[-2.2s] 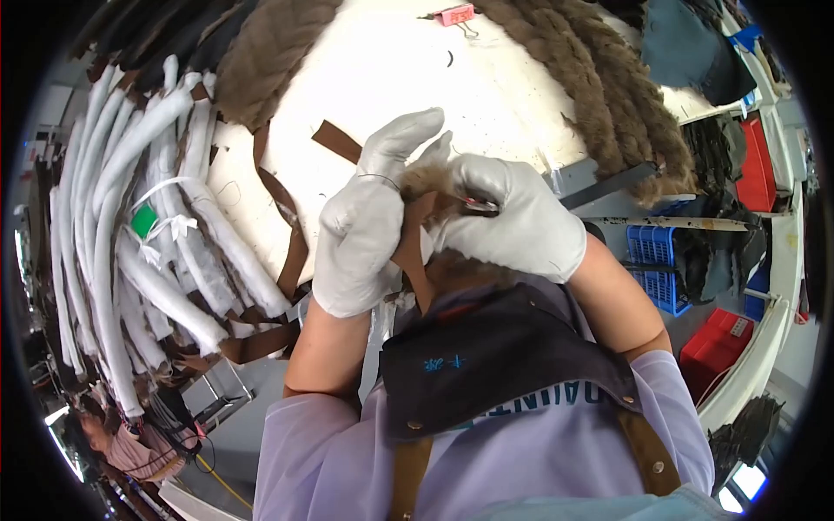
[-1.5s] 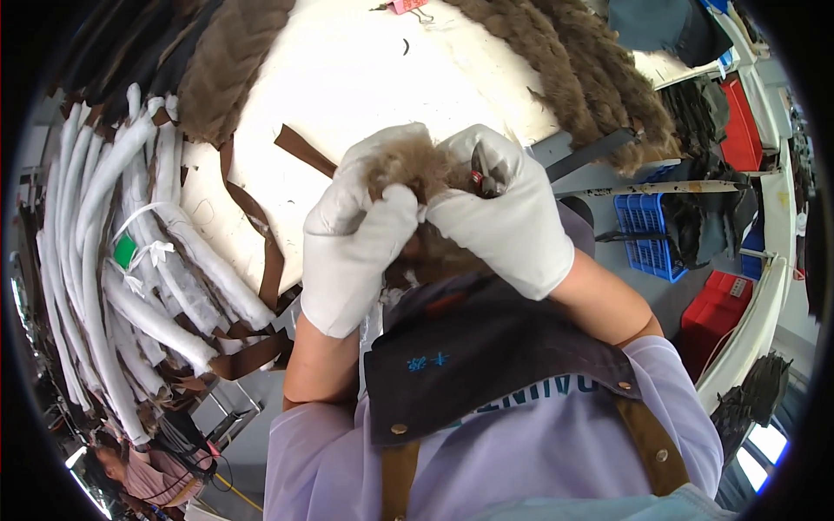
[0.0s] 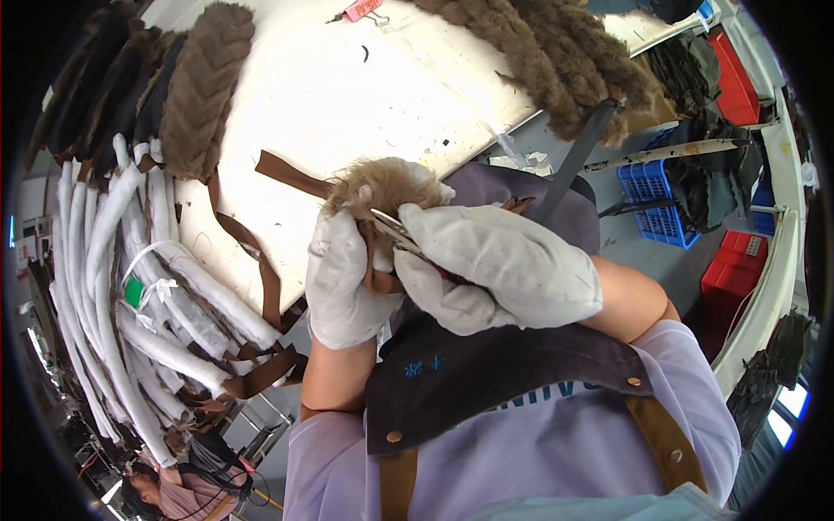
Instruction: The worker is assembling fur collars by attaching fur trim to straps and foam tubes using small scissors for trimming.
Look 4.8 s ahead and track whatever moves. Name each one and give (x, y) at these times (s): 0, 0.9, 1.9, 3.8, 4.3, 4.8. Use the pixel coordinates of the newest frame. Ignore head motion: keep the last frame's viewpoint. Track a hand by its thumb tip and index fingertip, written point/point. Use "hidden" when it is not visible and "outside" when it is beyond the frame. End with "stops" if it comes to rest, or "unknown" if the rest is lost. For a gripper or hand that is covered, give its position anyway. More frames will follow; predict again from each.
brown fur collar: (384, 202) (412, 199) (410, 220) (409, 222) (410, 215) (387, 205)
red thread snips with black lanyard: (410, 241) (453, 161) (450, 162) (466, 161) (448, 141) (424, 268)
brown fabric strap: (375, 260) (361, 212) (385, 248) (368, 242) (380, 239) (378, 258)
left hand: (331, 224)/(399, 163) (363, 200)/(326, 183) (328, 223)/(351, 177) (351, 197)/(358, 219) (327, 192)/(378, 157) (292, 232)/(371, 172)
right hand: (428, 210)/(449, 301) (401, 195)/(440, 188) (400, 198)/(441, 187) (384, 210)/(457, 189) (381, 199)/(440, 174) (429, 229)/(449, 315)

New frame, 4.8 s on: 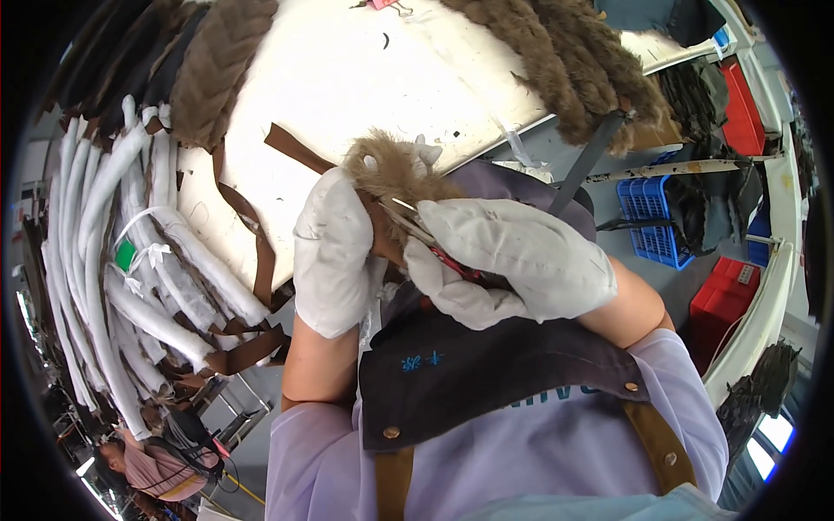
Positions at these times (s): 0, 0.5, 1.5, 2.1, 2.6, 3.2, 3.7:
brown fur collar: (397, 182) (400, 182) (466, 197) (422, 209) (392, 183) (393, 160) (438, 210)
red thread snips with black lanyard: (433, 242) (430, 234) (528, 115) (483, 130) (432, 249) (425, 214) (436, 150)
brown fabric strap: (383, 234) (393, 247) (417, 209) (389, 241) (383, 252) (398, 239) (398, 229)
left hand: (301, 197)/(383, 151) (357, 194)/(398, 151) (398, 159)/(425, 153) (374, 202)/(397, 163) (346, 217)/(379, 144) (375, 188)/(407, 149) (367, 167)/(394, 136)
right hand: (442, 203)/(452, 294) (433, 203)/(469, 281) (448, 147)/(465, 137) (450, 147)/(453, 167) (446, 203)/(465, 295) (411, 168)/(443, 254) (377, 179)/(400, 161)

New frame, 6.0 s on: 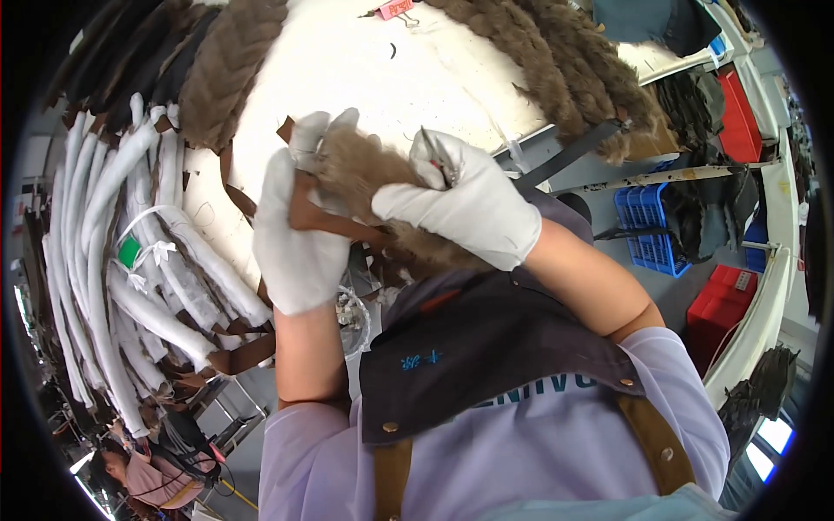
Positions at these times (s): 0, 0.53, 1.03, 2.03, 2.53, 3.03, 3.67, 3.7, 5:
brown fur collar: (391, 202) (407, 191) (477, 229) (357, 236) outside (532, 0) (588, 51) stops
red thread snips with black lanyard: (439, 159) (484, 169) (475, 196) (405, 83) stops
brown fabric strap: (319, 219) (328, 207) (398, 265) (289, 264) (440, 267) (472, 249) (448, 254) (446, 255) (423, 321)
left hand: (291, 161)/(334, 126) (204, 193)/(271, 159) (339, 242)/(353, 275) (150, 198)/(163, 172) (243, 149)/(270, 145) (440, 235)/(411, 189) (372, 295)/(362, 287) (368, 304)/(355, 292) (216, 171)/(246, 140)
right hand: (377, 208)/(430, 187) (411, 196)/(468, 196) (413, 284)/(418, 234) (333, 118)/(335, 102) (523, 15)/outside (510, 149)/(502, 97) (559, 202)/(561, 203) (553, 205)/(555, 203) (442, 254)/(424, 231)

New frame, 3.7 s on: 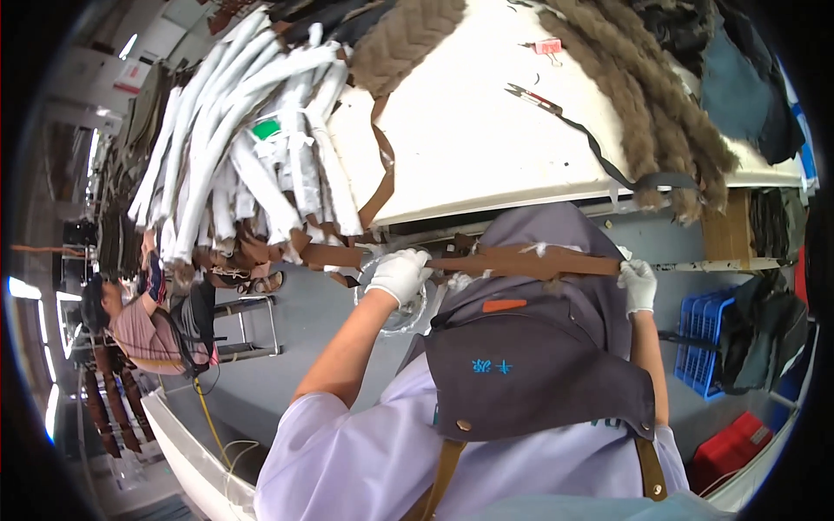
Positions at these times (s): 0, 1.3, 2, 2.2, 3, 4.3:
brown fabric strap: (521, 263) (487, 271) stops
white-lined fur tube with strap: hidden (461, 142) (632, 309) (653, 301) (642, 337) (662, 390)
left hand: (439, 271)/(432, 257) (401, 84)/(426, 79) (600, 258)/(605, 294) (627, 242)/(628, 285) (603, 323)/(609, 301) (600, 382)/(602, 380)
right hand: (625, 266)/(628, 265) (525, 224)/(517, 208) (700, 301)/(691, 295) (692, 300)/(685, 301) (716, 356)/(709, 357) (707, 363)/(694, 354)

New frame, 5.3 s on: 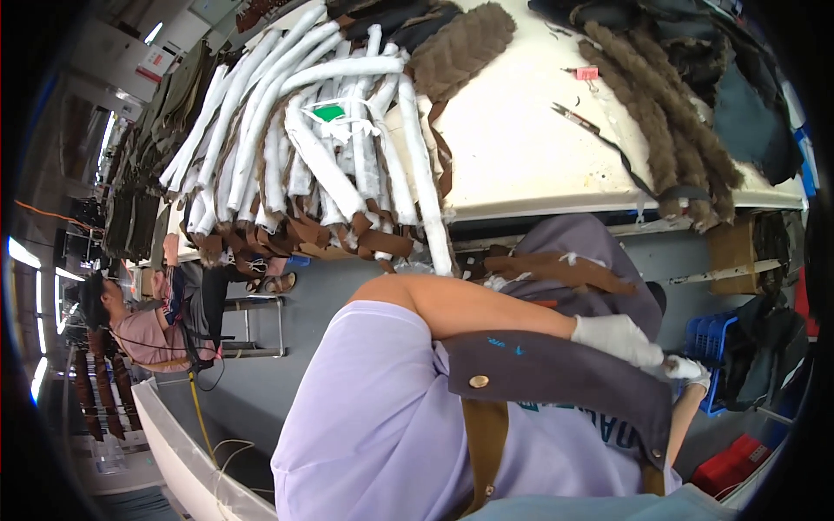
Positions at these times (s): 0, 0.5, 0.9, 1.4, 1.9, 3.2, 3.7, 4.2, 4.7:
white-lined fur tube with strap: (678, 367) (626, 254) (558, 212) (563, 205) (585, 258) (625, 248) (572, 217) (597, 250) (655, 248)
left hand: (644, 367)/(639, 364) (574, 161)/(578, 160) (569, 98)/(568, 100) (516, 74)/(505, 83) (530, 79)/(511, 83) (606, 138)/(599, 133) (564, 94)/(540, 98) (558, 86)/(531, 89) (606, 162)/(624, 138)
right hand: (710, 361)/(700, 363) (694, 316)/(679, 299) (538, 198)/(531, 207) (558, 185)/(569, 202) (602, 272)/(604, 286) (638, 280)/(614, 289) (570, 150)/(570, 168) (611, 278)/(630, 306) (668, 291)/(643, 300)

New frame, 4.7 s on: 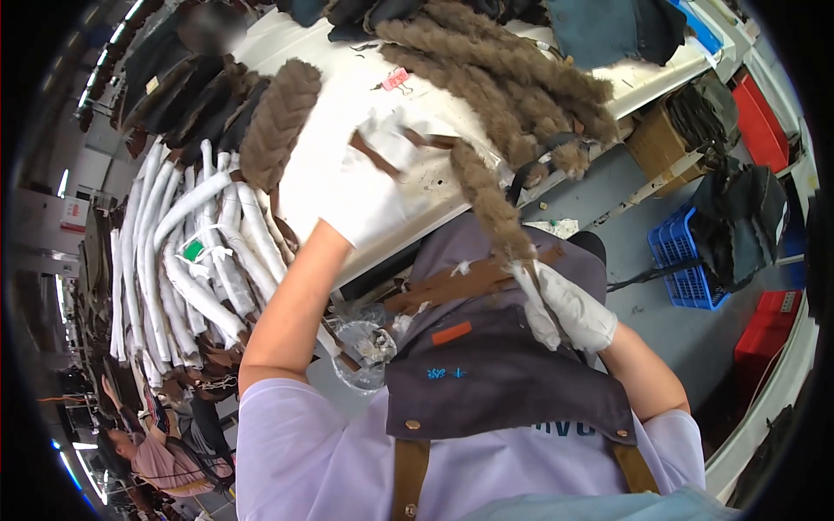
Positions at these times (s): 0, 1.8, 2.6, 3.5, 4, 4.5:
white-lined fur tube with strap: (508, 234) (461, 202) (464, 196) (469, 191) (457, 211) (430, 204)
left hand: (417, 173)/(420, 138) (383, 112)/(386, 103) (384, 111)/(391, 97) (388, 112)/(396, 102) (391, 120)/(398, 108) (363, 102)/(375, 105)
right hand: (539, 279)/(522, 295) (506, 256)/(522, 265) (515, 253)/(518, 241) (529, 258)/(540, 241) (505, 238)/(497, 226) (504, 241)/(501, 233)

